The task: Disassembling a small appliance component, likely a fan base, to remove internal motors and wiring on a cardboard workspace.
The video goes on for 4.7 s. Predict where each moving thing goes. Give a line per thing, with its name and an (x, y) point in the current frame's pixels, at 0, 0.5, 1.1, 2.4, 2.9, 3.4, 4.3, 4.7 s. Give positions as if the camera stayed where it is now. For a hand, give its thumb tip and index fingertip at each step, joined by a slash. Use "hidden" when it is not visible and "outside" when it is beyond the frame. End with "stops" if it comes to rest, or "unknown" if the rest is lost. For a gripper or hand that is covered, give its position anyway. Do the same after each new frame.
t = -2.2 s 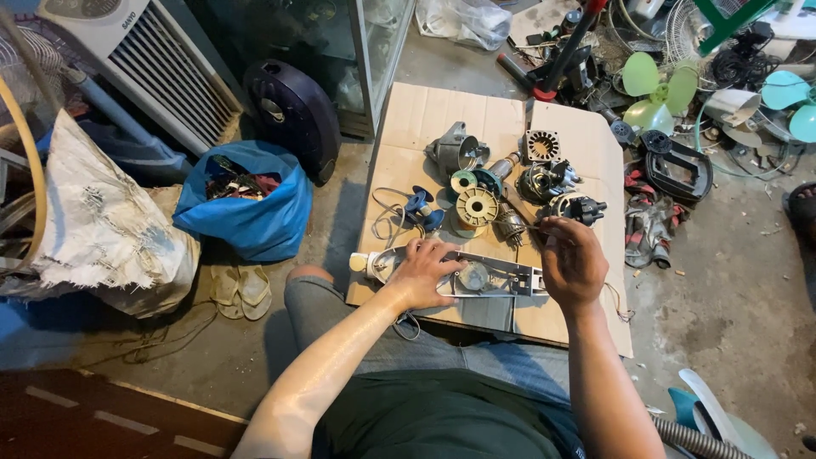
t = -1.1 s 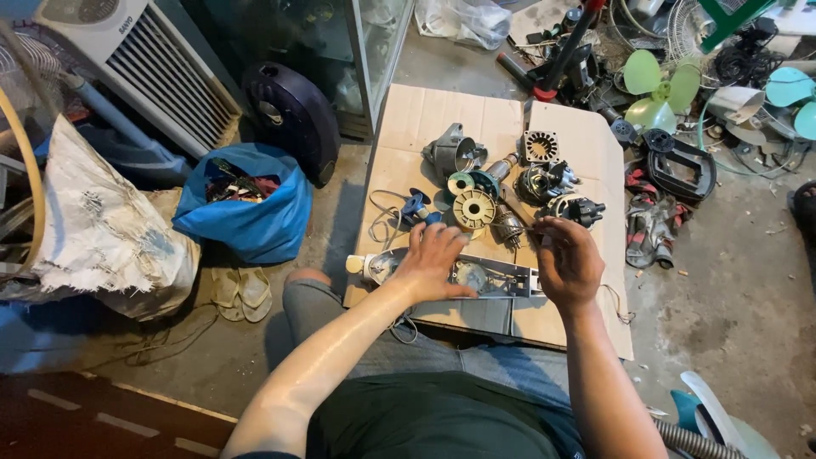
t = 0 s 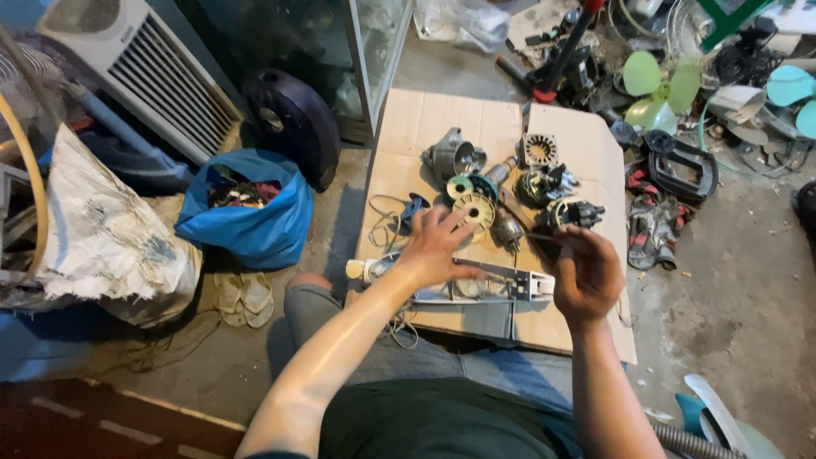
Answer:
thin metal screwdriver shaft: (546, 237) (517, 277) (492, 270) (480, 264) (473, 261) (469, 266) stops
left hand: (487, 280)/(474, 225) (468, 315)/(457, 246) (463, 306)/(462, 249) (464, 311)/(462, 247) (461, 307)/(442, 248) (450, 314)/(444, 251) (449, 314)/(443, 251) (458, 311)/(442, 251)
right hand: (566, 248)/(582, 234) (541, 275)/(560, 260) (510, 272)/(525, 260) (492, 268)/(488, 256) (488, 261)/(494, 253) (474, 265)/(482, 249) (489, 278)/(493, 263) (491, 276)/(497, 256)

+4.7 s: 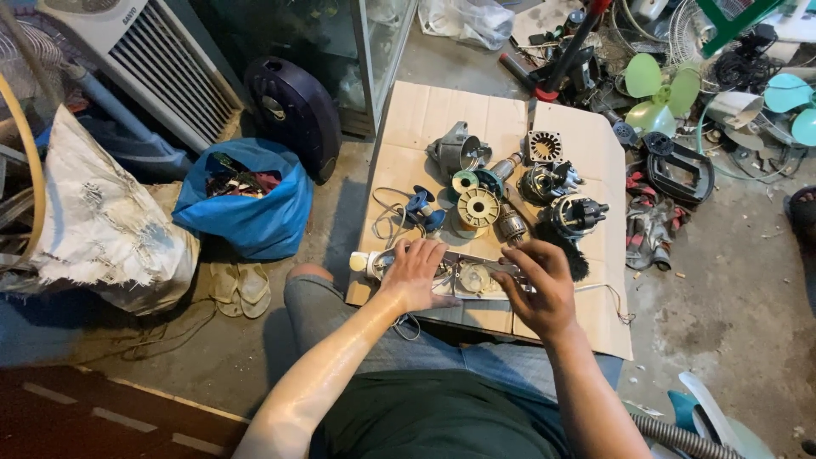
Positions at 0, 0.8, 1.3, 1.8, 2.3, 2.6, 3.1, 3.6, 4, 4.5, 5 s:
thin metal screwdriver shaft: (482, 261) (484, 261) (486, 260) (485, 261) (496, 265) (559, 226) (579, 206) (581, 207) (581, 210) stops
left hand: (460, 305)/(446, 244) (458, 305)/(448, 245) (457, 307)/(446, 245) (460, 304)/(445, 246) (455, 303)/(446, 245) (461, 304)/(446, 244) (461, 305)/(445, 246) (461, 304)/(447, 245) (461, 302)/(446, 245) (460, 305)/(446, 245) (493, 268)/(483, 222)
right hand: (498, 270)/(506, 249) (506, 268)/(505, 254) (501, 267)/(505, 255) (507, 268)/(513, 254) (527, 263)/(543, 249) (577, 231)/(608, 222) (568, 217)/(597, 209) (574, 214)/(600, 206) (574, 217)/(601, 209) (574, 222)/(602, 214) (573, 226)/(601, 216)

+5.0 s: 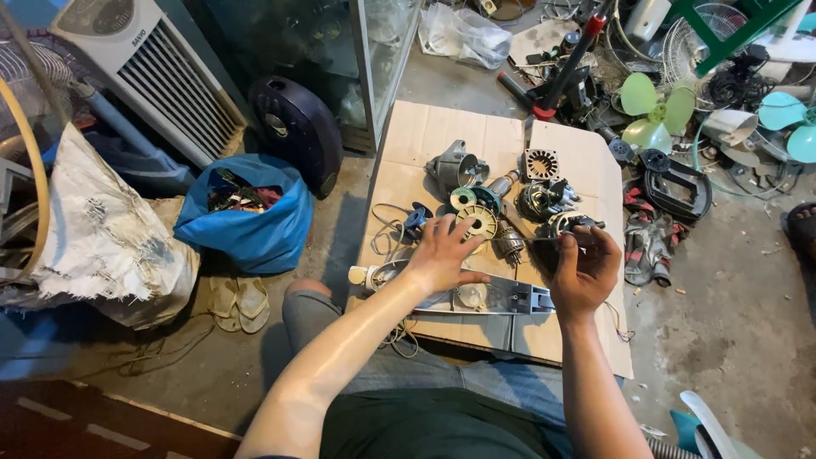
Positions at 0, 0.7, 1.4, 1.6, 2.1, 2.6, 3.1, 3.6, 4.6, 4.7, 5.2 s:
thin metal screwdriver shaft: (574, 231) (576, 236) (493, 286) (483, 286) (480, 286) (472, 291) (458, 289) (463, 297) (463, 302) (464, 301) (466, 295)
left hand: (489, 282)/(479, 237) (490, 277)/(478, 237) (450, 309)/(439, 249) (451, 309)/(441, 249) (451, 308)/(441, 250) (451, 309)/(441, 249) (449, 320)/(441, 248) stops
right hand: (567, 241)/(594, 232) (573, 242)/(599, 233) (527, 283)/(547, 267) (514, 286)/(530, 271) (505, 284)/(518, 268) (481, 297)/(484, 286) (472, 299)/(460, 290) (475, 313)/(466, 305) (460, 326)/(461, 311) (470, 312)/(467, 306) (479, 307)/(475, 293)

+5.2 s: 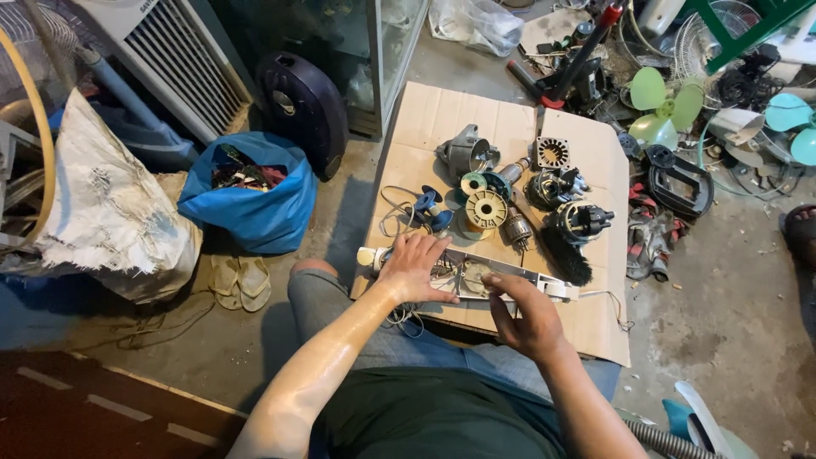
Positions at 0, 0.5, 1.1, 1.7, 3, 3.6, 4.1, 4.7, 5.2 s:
thin metal screwdriver shaft: (479, 280) (479, 282) (481, 283) (482, 282) (486, 283) (484, 283) (484, 281) (487, 281) (550, 280)

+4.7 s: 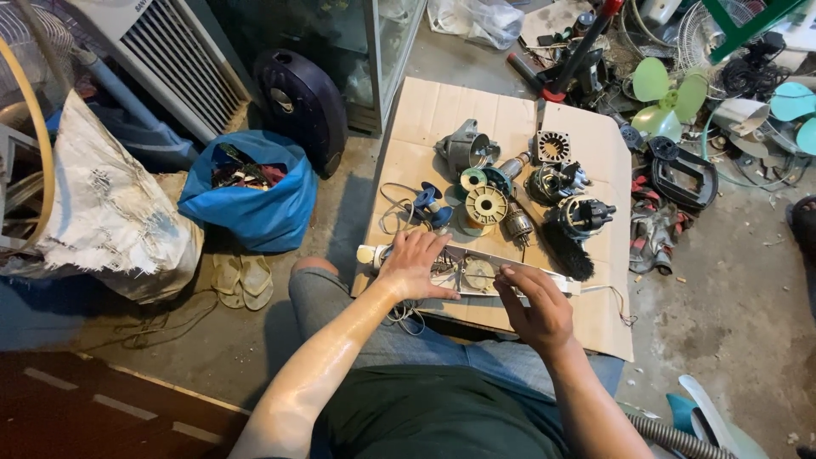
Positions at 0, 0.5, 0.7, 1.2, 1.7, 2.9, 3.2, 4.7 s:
thin metal screwdriver shaft: (487, 277) (551, 275) (561, 271) (549, 283) (548, 290) (557, 286) (583, 246) (572, 331)
right hand: (500, 280)/(503, 270) (478, 283)/(481, 275) (475, 283)/(479, 280) (470, 280)/(476, 282) (469, 281)/(476, 282) (480, 264)/(481, 257) (505, 221)/(505, 216) (479, 290)/(501, 261)

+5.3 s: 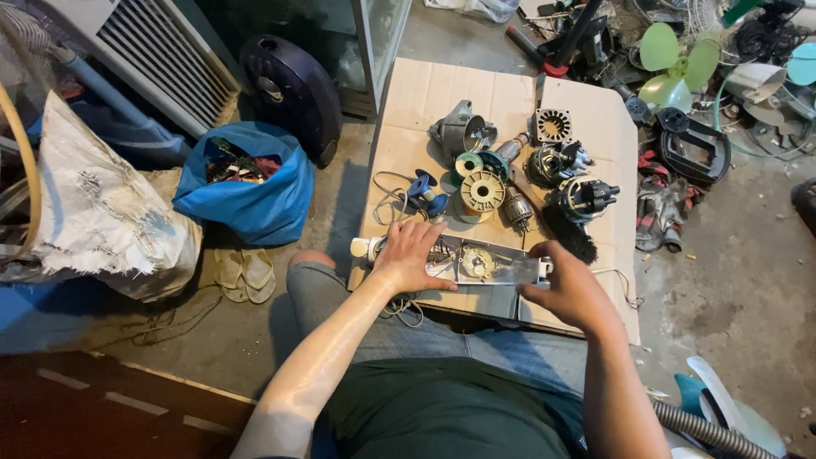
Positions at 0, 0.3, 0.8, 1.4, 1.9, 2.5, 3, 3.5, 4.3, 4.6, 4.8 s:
thin metal screwdriver shaft: (587, 310) (593, 308) (605, 304) (603, 310) (600, 304) (595, 301) (595, 285) (597, 288) (593, 234) (599, 203) (578, 185)
clear round plastic cover: (524, 270) (516, 272) (517, 264) (511, 276) (513, 268) (506, 258) (508, 239) (515, 241) (507, 213) (515, 190) (482, 186)
right hand: (525, 294)/(534, 257) (521, 297)/(519, 257) (526, 289)/(519, 267) (514, 294)/(511, 271) (513, 292)/(517, 263) (512, 274)/(514, 250) (511, 251)/(513, 231) (516, 255)/(516, 236) (518, 230)/(522, 228) (527, 189)/(531, 182) (497, 177)/(501, 174)

